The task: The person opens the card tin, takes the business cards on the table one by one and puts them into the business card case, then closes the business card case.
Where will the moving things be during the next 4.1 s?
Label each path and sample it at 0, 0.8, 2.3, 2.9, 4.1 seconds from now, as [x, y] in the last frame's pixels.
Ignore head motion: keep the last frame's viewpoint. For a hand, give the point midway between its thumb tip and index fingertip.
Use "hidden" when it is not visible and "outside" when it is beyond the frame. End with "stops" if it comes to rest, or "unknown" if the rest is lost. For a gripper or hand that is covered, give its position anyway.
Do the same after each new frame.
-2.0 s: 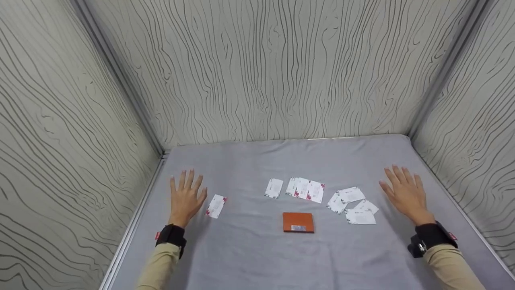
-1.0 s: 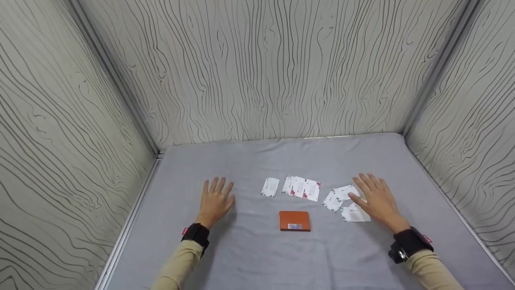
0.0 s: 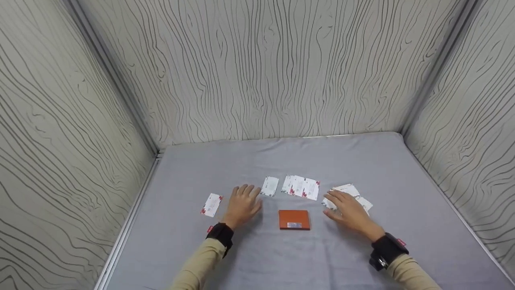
left hand: [266, 201] [287, 223] [289, 232] [289, 230] [289, 211]
right hand: [331, 210] [315, 226] stops

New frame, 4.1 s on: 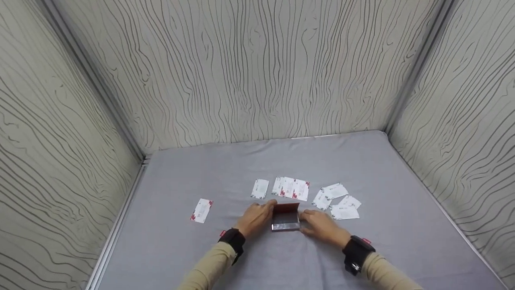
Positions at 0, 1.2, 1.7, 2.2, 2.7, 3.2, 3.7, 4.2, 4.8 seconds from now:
left hand: [280, 213] [283, 224] stops
right hand: [306, 231] [307, 231] [307, 231] [317, 225] [348, 217] [350, 219] [350, 218] [350, 216] [350, 212]

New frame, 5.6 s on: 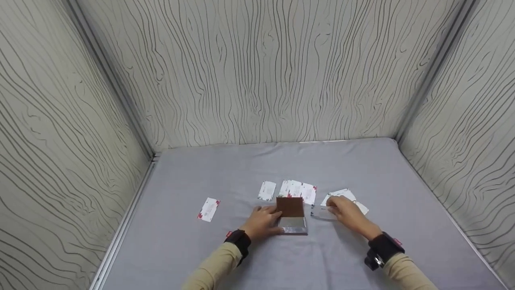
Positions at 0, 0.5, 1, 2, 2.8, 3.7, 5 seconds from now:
white business card with green floral corners: [323, 212] [308, 211] [299, 210] [291, 216] [290, 218] [290, 222] [292, 223]
right hand: [334, 215] [319, 214] [310, 213] [302, 217] [300, 218] [301, 225] [306, 224]

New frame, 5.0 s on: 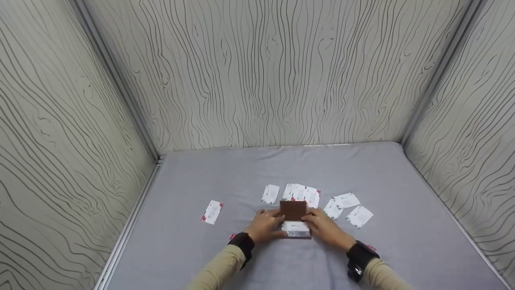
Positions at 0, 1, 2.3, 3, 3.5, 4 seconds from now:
right hand: [309, 228] [332, 225] [360, 220] [361, 219] [362, 217] [363, 212]

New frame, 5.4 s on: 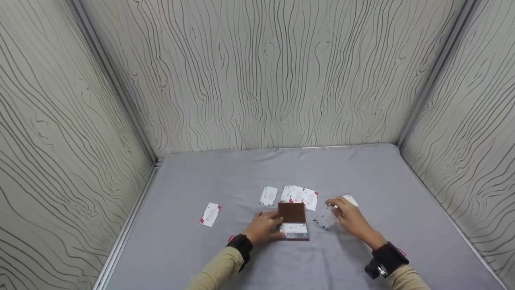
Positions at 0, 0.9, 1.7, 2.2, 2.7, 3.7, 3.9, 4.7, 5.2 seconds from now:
white business card with green floral corners: [327, 217] [302, 214] [293, 222] [292, 222] [293, 226] stops
right hand: [336, 213] [316, 213] [305, 224] [306, 224] [306, 230] [306, 233] [306, 233] [311, 228] [326, 220]

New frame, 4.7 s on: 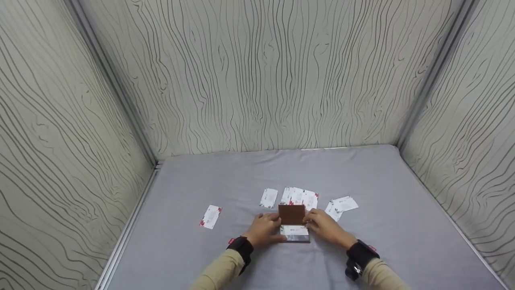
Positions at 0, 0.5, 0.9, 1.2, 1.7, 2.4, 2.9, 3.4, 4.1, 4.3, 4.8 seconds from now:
right hand: [312, 230] [327, 222] [339, 211] [348, 209] [352, 211] [356, 211] [356, 211] [358, 211] [361, 205] [362, 200] [352, 197]

